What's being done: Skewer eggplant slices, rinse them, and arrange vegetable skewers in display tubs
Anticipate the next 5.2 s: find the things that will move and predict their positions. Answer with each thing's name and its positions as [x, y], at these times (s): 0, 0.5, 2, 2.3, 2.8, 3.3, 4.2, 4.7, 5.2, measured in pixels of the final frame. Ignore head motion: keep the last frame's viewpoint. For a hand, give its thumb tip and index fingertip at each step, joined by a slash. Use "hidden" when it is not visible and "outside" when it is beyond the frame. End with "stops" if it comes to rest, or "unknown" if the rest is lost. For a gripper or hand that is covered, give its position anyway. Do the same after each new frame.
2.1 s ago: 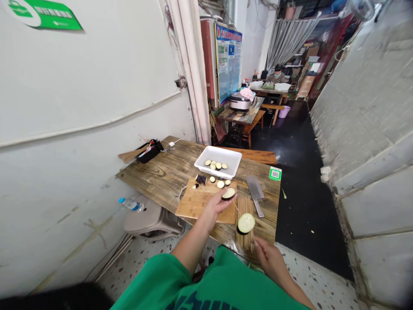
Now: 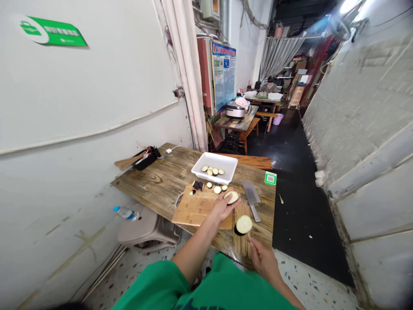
bamboo skewer with eggplant: [244, 225] [245, 221] [243, 221] [243, 217] [251, 209] [244, 207] [245, 225] [249, 217] [251, 214]
large eggplant slice: [232, 198] [237, 200] [238, 207] [239, 204] [248, 197] [239, 194] [239, 205] [244, 203] [250, 200]
left hand: [234, 194]/[233, 192] [236, 194]/[238, 194] [236, 199]/[238, 199] [230, 198]/[232, 198] [238, 193]/[240, 198] [245, 197]/[249, 200] [238, 194]/[243, 198] [227, 188]/[235, 190] [244, 201]/[251, 206]
right hand: [251, 245]/[245, 238] [251, 241]/[245, 235] [248, 239]/[243, 234] [247, 232]/[242, 232] [252, 224]/[248, 224] [245, 218]/[240, 224] [248, 236]/[242, 240] [249, 227]/[245, 231] [251, 220]/[246, 228]

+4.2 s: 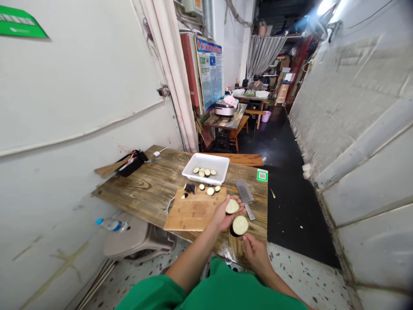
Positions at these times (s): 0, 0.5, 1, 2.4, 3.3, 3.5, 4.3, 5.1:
bamboo skewer with eggplant: [240, 226] [243, 217] [245, 213] [238, 225] [240, 223] [235, 225] [237, 230] [232, 234]
large eggplant slice: [232, 207] [238, 203] [243, 200] [233, 211] [235, 210] [228, 213] [229, 216] [224, 220]
medium eggplant slice: [210, 191] [210, 191] [210, 191] [210, 191] [209, 194] [206, 200] [198, 199] [209, 201]
left hand: [231, 195]/[236, 199] [220, 190]/[228, 191] [237, 201]/[245, 206] [229, 197]/[236, 200] [211, 198]/[209, 191] [208, 204]/[205, 198] [201, 201]/[200, 197] [209, 197]/[211, 195]
right hand: [243, 237]/[237, 241] [244, 228]/[240, 232] [245, 220]/[241, 229] [241, 235]/[237, 242] [242, 231]/[239, 240] [238, 234]/[235, 242] [241, 240]/[238, 247] [239, 243]/[235, 250]

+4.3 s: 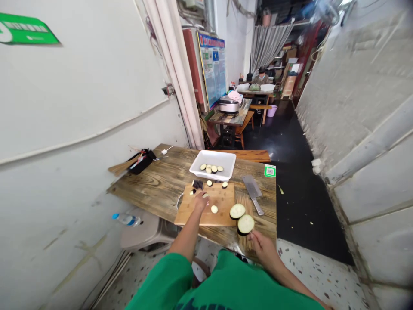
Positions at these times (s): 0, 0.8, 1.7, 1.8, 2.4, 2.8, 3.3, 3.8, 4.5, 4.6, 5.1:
bamboo skewer with eggplant: [246, 225] [242, 229] [242, 227] [244, 227] [244, 227] [245, 227] [246, 226] [246, 224] [246, 225] [248, 226] [258, 232]
large eggplant slice: [237, 211] [232, 216] [234, 215] [235, 214] [235, 214] [236, 214] [237, 212] [237, 210] [238, 212] [241, 212] [254, 215]
medium eggplant slice: [206, 195] [217, 197] [220, 192] [219, 192] [221, 192] [222, 192] [223, 190] [225, 189] [226, 189] [231, 188] [246, 193]
left hand: [209, 197]/[207, 193] [216, 194]/[218, 191] [219, 190]/[219, 187] [219, 190]/[218, 186] [220, 190]/[220, 187] [223, 189]/[222, 187] [219, 185]/[223, 184] [222, 186]/[225, 185] [225, 184]/[226, 182] [229, 184]/[230, 182] [247, 189]/[248, 188]
right hand: [250, 235]/[247, 242] [248, 238]/[245, 245] [249, 237]/[245, 244] [249, 237]/[245, 243] [251, 237]/[246, 244] [251, 237]/[247, 243] [251, 236]/[245, 242] [250, 235]/[244, 240] [253, 238]/[247, 242] [254, 240]/[248, 242] [264, 246]/[257, 248]

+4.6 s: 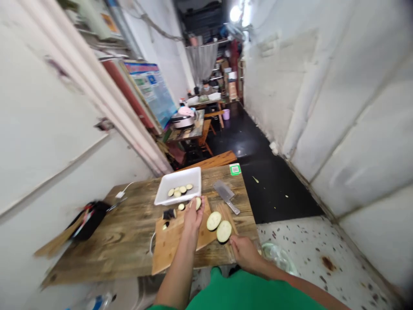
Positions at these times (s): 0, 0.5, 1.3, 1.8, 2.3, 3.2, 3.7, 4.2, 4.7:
bamboo skewer with eggplant: [224, 232] [233, 233] [230, 235] [227, 232] [227, 224] [221, 235] stops
large eggplant slice: [214, 221] [225, 219] [221, 222] [218, 219] [220, 216] [214, 229] stops
medium eggplant slice: [197, 203] [213, 201] [210, 209] [211, 212] [212, 210] [205, 225] stops
small eggplant end slice: [193, 234] [193, 234] [193, 234] [193, 234] [194, 232] [195, 219] [195, 219] [196, 218] [197, 216]
left hand: [194, 200]/[195, 197] [213, 197]/[212, 196] [211, 203]/[211, 202] [213, 206]/[213, 205] [194, 229]/[191, 225] [195, 217]/[194, 216] [195, 213]/[194, 212] [197, 212]/[198, 214] [198, 212]/[196, 212]
right hand: [232, 242]/[229, 248] [241, 243]/[237, 249] [239, 246]/[234, 251] [234, 243]/[230, 248] [235, 236]/[233, 241] [231, 244]/[231, 252] stops

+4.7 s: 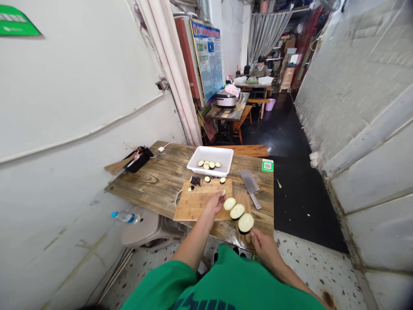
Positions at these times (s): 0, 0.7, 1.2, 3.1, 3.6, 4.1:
bamboo skewer with eggplant: [243, 220] [244, 219] [244, 218] [213, 190] [214, 176] [214, 165]
large eggplant slice: [237, 211] [237, 210] [239, 210] [208, 188] [210, 174] [211, 163]
medium eggplant slice: [229, 204] [229, 203] [231, 202] [200, 185] [204, 172] [207, 161]
small eggplant end slice: [223, 194] [223, 192] [225, 192] [194, 183] [199, 169] [204, 157]
left hand: [224, 191]/[222, 190] [222, 191]/[223, 189] [225, 190]/[225, 188] [202, 184]/[202, 182] unknown
right hand: [252, 233]/[248, 239] [252, 232]/[247, 238] [252, 231]/[248, 238] [247, 244]/[246, 254] [251, 229]/[248, 232] [252, 225]/[249, 228]

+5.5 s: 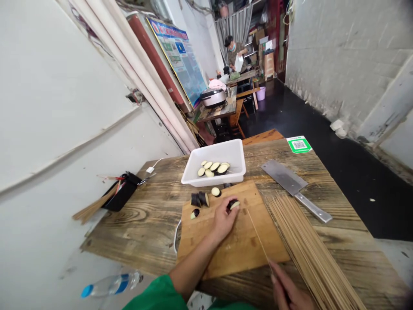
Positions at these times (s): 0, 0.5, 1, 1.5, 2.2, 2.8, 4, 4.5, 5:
thin bamboo skewer: [260, 241] [241, 264] [232, 274] [227, 264] [227, 265] [228, 256] [239, 234] [244, 230] [233, 242]
thick eggplant slice: [234, 205] [223, 216] [227, 219] [226, 219] [227, 221] [228, 224] [237, 239] [245, 238] [237, 256]
small eggplant slice: [216, 192] [216, 192] [216, 192] [216, 192] [216, 192] [216, 192] [216, 192] [217, 200] [219, 210]
left hand: [238, 205]/[235, 198] [222, 214]/[225, 213] [224, 216]/[225, 215] [223, 215]/[224, 216] [225, 217]/[224, 216] [226, 223]/[225, 221] [228, 245]/[237, 240] [217, 193]/[221, 196] [226, 220]/[225, 207]
right hand: [273, 282]/[265, 261] [249, 306]/[244, 281] [237, 309]/[234, 284] [232, 301]/[230, 277] [229, 299]/[227, 275] [227, 285]/[229, 262] [239, 253]/[239, 246] [245, 253]/[241, 250] [237, 273]/[234, 271]

